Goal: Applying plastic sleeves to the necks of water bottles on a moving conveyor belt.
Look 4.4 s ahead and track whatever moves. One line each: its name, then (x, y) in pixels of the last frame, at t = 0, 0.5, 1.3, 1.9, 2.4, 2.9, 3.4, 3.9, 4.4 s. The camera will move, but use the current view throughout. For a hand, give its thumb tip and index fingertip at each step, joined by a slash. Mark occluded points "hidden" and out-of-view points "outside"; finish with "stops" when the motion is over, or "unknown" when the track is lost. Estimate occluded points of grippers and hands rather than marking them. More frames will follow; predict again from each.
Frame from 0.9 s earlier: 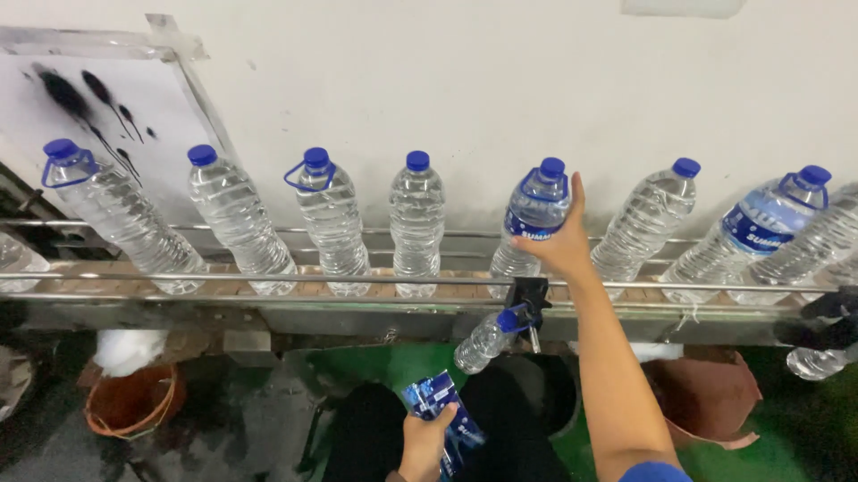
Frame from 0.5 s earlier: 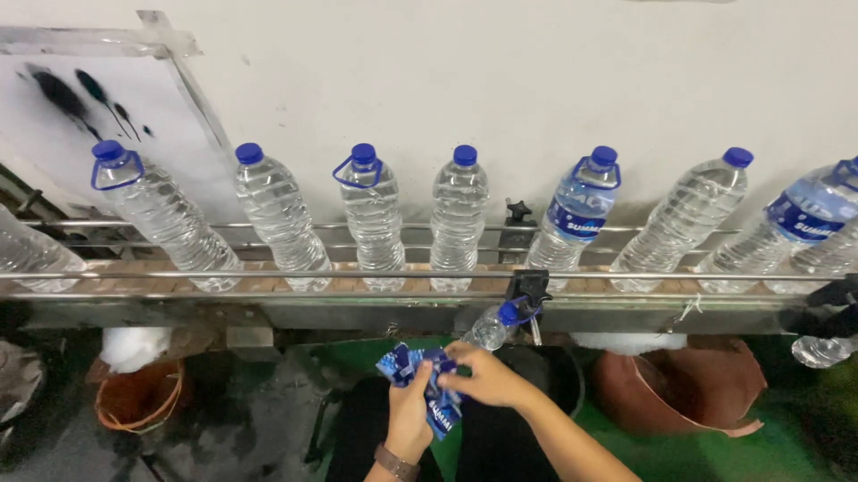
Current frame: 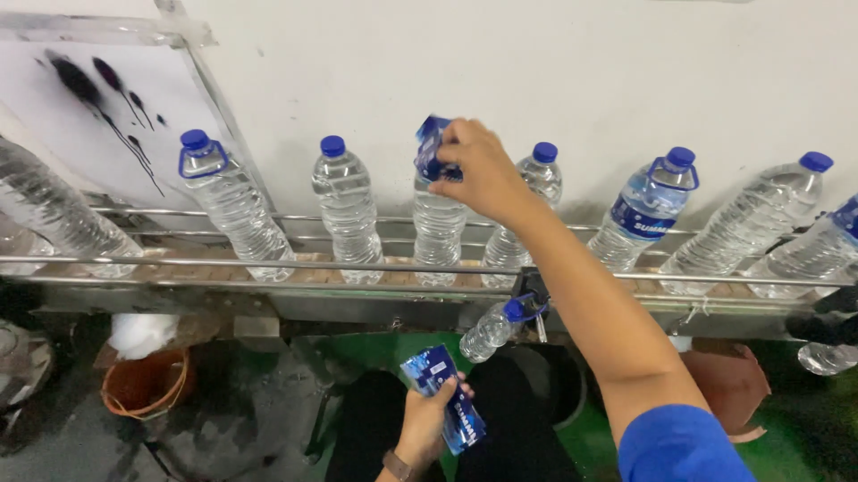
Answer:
stack of blue plastic sleeves: (444, 396) (441, 402) (449, 410) (436, 408) (428, 419) (433, 416) (424, 417) (418, 432) (419, 429)
blue plastic bottle sleeve: (436, 147) (497, 181) (594, 209) (715, 216) stops
blue plastic bottle sleeve: hidden hidden hidden (573, 173) (528, 178) (570, 208) (726, 216) stops
blue plastic bottle sleeve: hidden hidden hidden hidden hidden hidden (430, 370) (466, 159) (527, 173)
left hand: (452, 379)/(455, 371) (450, 387)/(440, 385) (458, 394)/(447, 388) (444, 395)/(443, 380) (438, 408)/(428, 407) (444, 399)/(431, 396) (421, 387)/(431, 391) (429, 409)/(429, 410) (429, 417)/(431, 411)
right hand: (427, 194)/(437, 167) (473, 201)/(527, 131) (541, 238)/(627, 196) (498, 192)/(501, 185) (498, 190)/(546, 122) (521, 241)/(596, 189) (442, 387)/(431, 380) (448, 190)/(475, 135) (502, 186)/(572, 140)

